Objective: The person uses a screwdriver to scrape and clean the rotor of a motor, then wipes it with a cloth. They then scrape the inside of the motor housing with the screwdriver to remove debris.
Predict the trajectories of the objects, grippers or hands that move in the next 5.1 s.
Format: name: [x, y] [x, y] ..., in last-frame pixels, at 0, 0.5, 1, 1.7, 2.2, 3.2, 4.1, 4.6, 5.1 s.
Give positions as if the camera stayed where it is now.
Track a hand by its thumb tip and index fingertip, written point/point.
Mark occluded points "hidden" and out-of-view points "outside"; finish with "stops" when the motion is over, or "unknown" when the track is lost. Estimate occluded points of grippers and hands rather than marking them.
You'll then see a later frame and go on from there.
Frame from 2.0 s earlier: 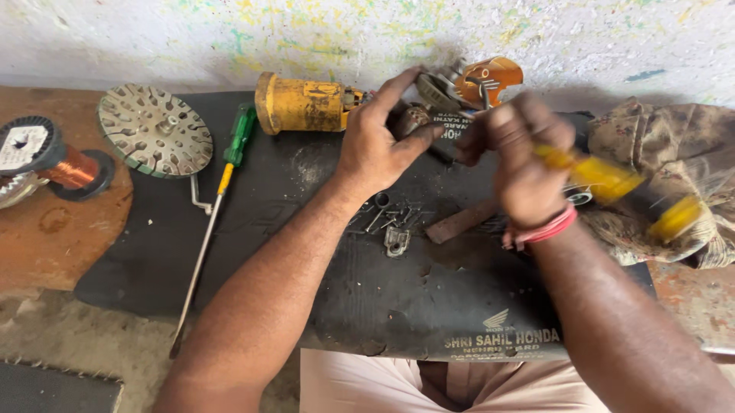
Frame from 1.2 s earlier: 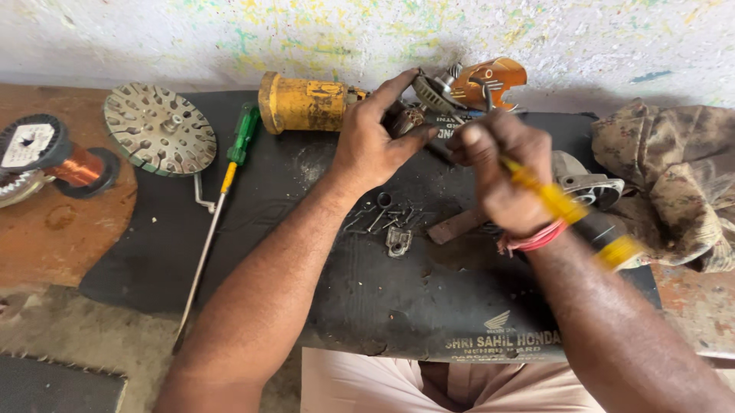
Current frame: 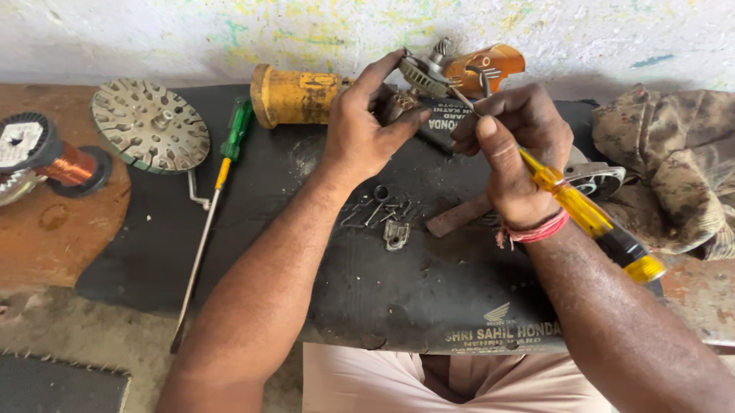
yellow and black screwdriver: [554, 184] [549, 174] [578, 140] [552, 171] [538, 161] [518, 191] [537, 178] [523, 196] [522, 163]
metal motor rotor: [413, 89] [416, 93] [418, 99] [405, 87] [409, 92] [409, 95] [416, 99] [417, 101] [418, 122]
left hand: [422, 116]/[399, 51] [429, 122]/[407, 53] [429, 131]/[412, 62] [419, 113]/[390, 48] [428, 121]/[400, 53] [431, 117]/[394, 63] [425, 126]/[403, 66] [425, 126]/[404, 70] [417, 135]/[429, 83]
right hand: [486, 121]/[487, 119] [486, 113]/[462, 113] [509, 89]/[481, 119] [499, 105]/[478, 117] [492, 108]/[460, 120] [468, 136]/[444, 136] [468, 112]/[447, 136] [448, 127]/[441, 146] [453, 124]/[461, 108]

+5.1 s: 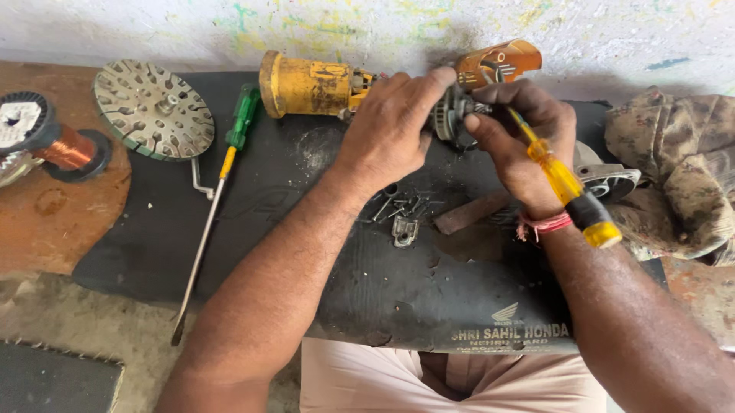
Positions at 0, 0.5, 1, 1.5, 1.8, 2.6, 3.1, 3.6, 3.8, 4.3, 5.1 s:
yellow and black screwdriver: [547, 161] [708, 129] [719, 150] [731, 171] outside stops
metal motor rotor: [434, 115] [414, 107] [415, 126] [416, 138] [416, 140] [420, 138] [425, 142] [427, 142] [431, 138] [431, 125] [443, 135]
beige patterned cloth: [675, 170] [675, 170] [675, 170] [675, 170] [695, 180] [610, 167] [616, 169] [606, 171] [613, 167] [611, 180] [628, 173]
left hand: [430, 128]/[449, 75] [421, 131]/[423, 74] [416, 139]/[433, 99] [418, 152]/[438, 111] [419, 151]/[436, 109] [420, 149]/[434, 108] [422, 149]/[452, 108] [431, 155]/[454, 119] [434, 141]/[465, 109] [429, 128]/[463, 95] [445, 135]/[474, 109]
right hand: [471, 118]/[481, 101] [650, 51]/[645, 42] outside [699, 150]/[706, 154] [709, 146]/[714, 144] [455, 162]/[455, 152] [470, 157]/[472, 148] [468, 177]/[472, 171] [474, 161]/[486, 157] [549, 100]/[555, 103] [495, 138]/[495, 142]

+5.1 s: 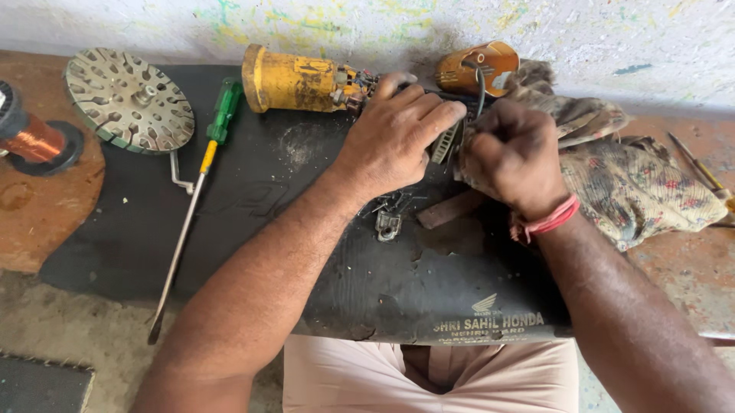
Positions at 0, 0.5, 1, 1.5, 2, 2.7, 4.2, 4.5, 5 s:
metal motor rotor: [430, 132] [419, 124] [435, 133] [428, 125] [433, 116] [449, 101] [525, 137] stops
beige patterned cloth: [609, 166] [617, 169] [617, 167] [610, 171] [589, 144] [639, 169] stops
yellow motor housing: [299, 83] [299, 83] [299, 83] [299, 83] [299, 83] [299, 83] [327, 95] [350, 124] [381, 122]
left hand: [431, 132]/[461, 107] [420, 132]/[447, 96] [442, 125]/[473, 114] [428, 120]/[462, 101] [438, 113]/[464, 87] [454, 126]/[452, 69] [327, 117]/[325, 58] [364, 144]/[344, 58] [360, 52]/[373, 35]
right hand: [479, 136]/[480, 140] [470, 148]/[476, 139] [487, 126]/[483, 128] [470, 146]/[473, 141] [618, 74]/[611, 85] [423, 174]/[461, 79] [493, 125]/[492, 102] [390, 178]/[391, 94] [383, 150]/[402, 74]

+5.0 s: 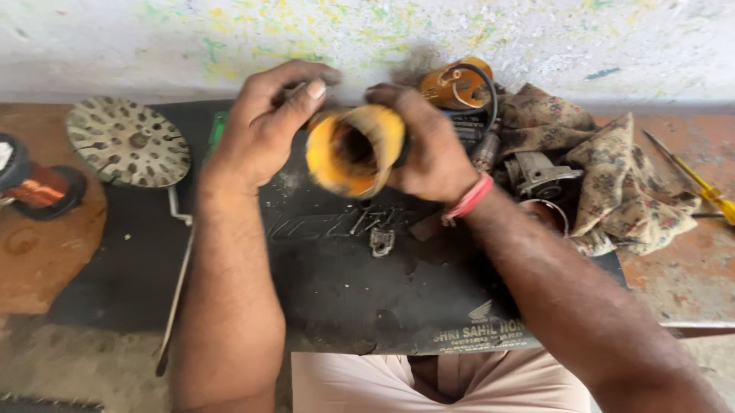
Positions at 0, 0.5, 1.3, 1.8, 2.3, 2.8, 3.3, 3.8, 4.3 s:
yellow and black screwdriver: [703, 187] [703, 187] [703, 187] [680, 165] [658, 143] [636, 122] [543, 200] [490, 194] [497, 160]
yellow motor housing: [358, 147] [399, 146] [411, 149] [408, 160] [413, 160] [406, 153] [413, 146] stops
left hand: [332, 86]/[345, 69] [409, 168]/[412, 94] [424, 177]/[417, 110] [405, 176]/[420, 113] [419, 180]/[419, 109] [415, 166]/[411, 108] [416, 163]/[411, 100] [421, 175]/[415, 103] [422, 171]/[412, 102]
right hand: [366, 170]/[376, 100] [394, 151]/[403, 78] [425, 224]/[408, 193] unknown

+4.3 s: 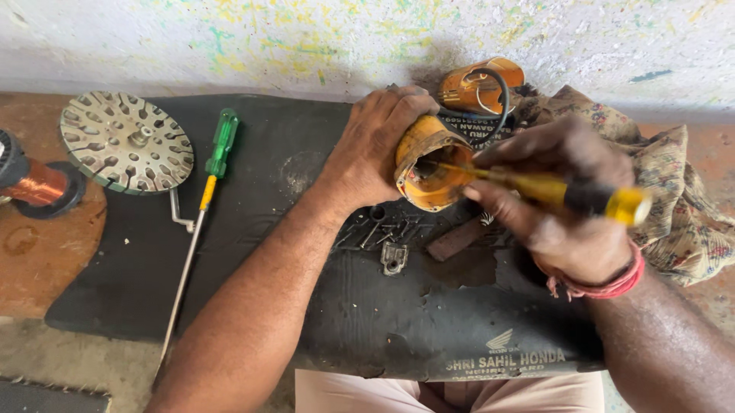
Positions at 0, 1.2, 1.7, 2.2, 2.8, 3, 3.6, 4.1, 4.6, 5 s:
yellow and black screwdriver: [534, 187] [545, 182] [524, 212] [522, 197] [492, 208] [502, 220] [608, 206] [521, 251] [544, 222] [518, 223]
yellow motor housing: [433, 162] [430, 162] [419, 159] [418, 155] [417, 157] [416, 154] [402, 143] [410, 158] [421, 163] [425, 167]
left hand: [444, 181]/[436, 107] [439, 169]/[421, 109] [434, 168]/[415, 111] [430, 160]/[409, 104] [429, 162]/[407, 108] [427, 162]/[403, 105] [432, 166]/[396, 102] [432, 173]/[408, 113] [427, 173]/[413, 114] [427, 177]/[418, 118]
right hand: [481, 185]/[505, 158] [480, 185]/[503, 163] [469, 211]/[497, 189] [475, 180]/[494, 185] [451, 197]/[474, 199] [449, 218]/[467, 204] [561, 192]/[562, 179] [477, 232]/[489, 220] [495, 212]/[510, 200] [475, 219]/[485, 204]

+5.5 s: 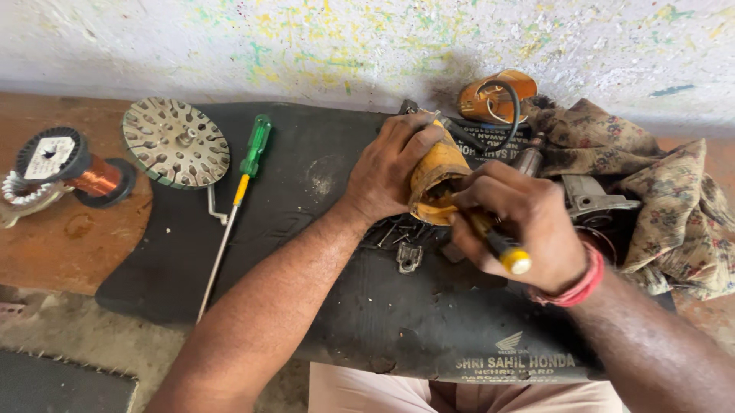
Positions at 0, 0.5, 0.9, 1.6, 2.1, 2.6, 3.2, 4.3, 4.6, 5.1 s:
yellow and black screwdriver: [485, 227] [496, 244] [509, 240] [519, 233] [489, 217] [505, 221] [611, 205] [514, 155] [519, 163] [518, 155]
yellow motor housing: [441, 176] [439, 174] [441, 176] [423, 149] [441, 165] [432, 166] [407, 139] [456, 151] [469, 149] [486, 161]
left hand: [444, 183]/[437, 128] [446, 182]/[434, 125] [441, 179]/[432, 125] [446, 173]/[415, 110] [449, 173]/[436, 117] [445, 173]/[423, 114] [444, 163]/[416, 111] [458, 178]/[433, 98] [423, 142]/[411, 77] [459, 116]/[449, 105]
right hand: [465, 226]/[471, 207] [461, 226]/[467, 213] [465, 226]/[473, 209] [487, 216]/[502, 210] [458, 209]/[476, 193] [465, 203]/[479, 196] [622, 197]/[594, 189] [447, 203]/[506, 107] [458, 194]/[517, 110] [460, 192]/[510, 106]

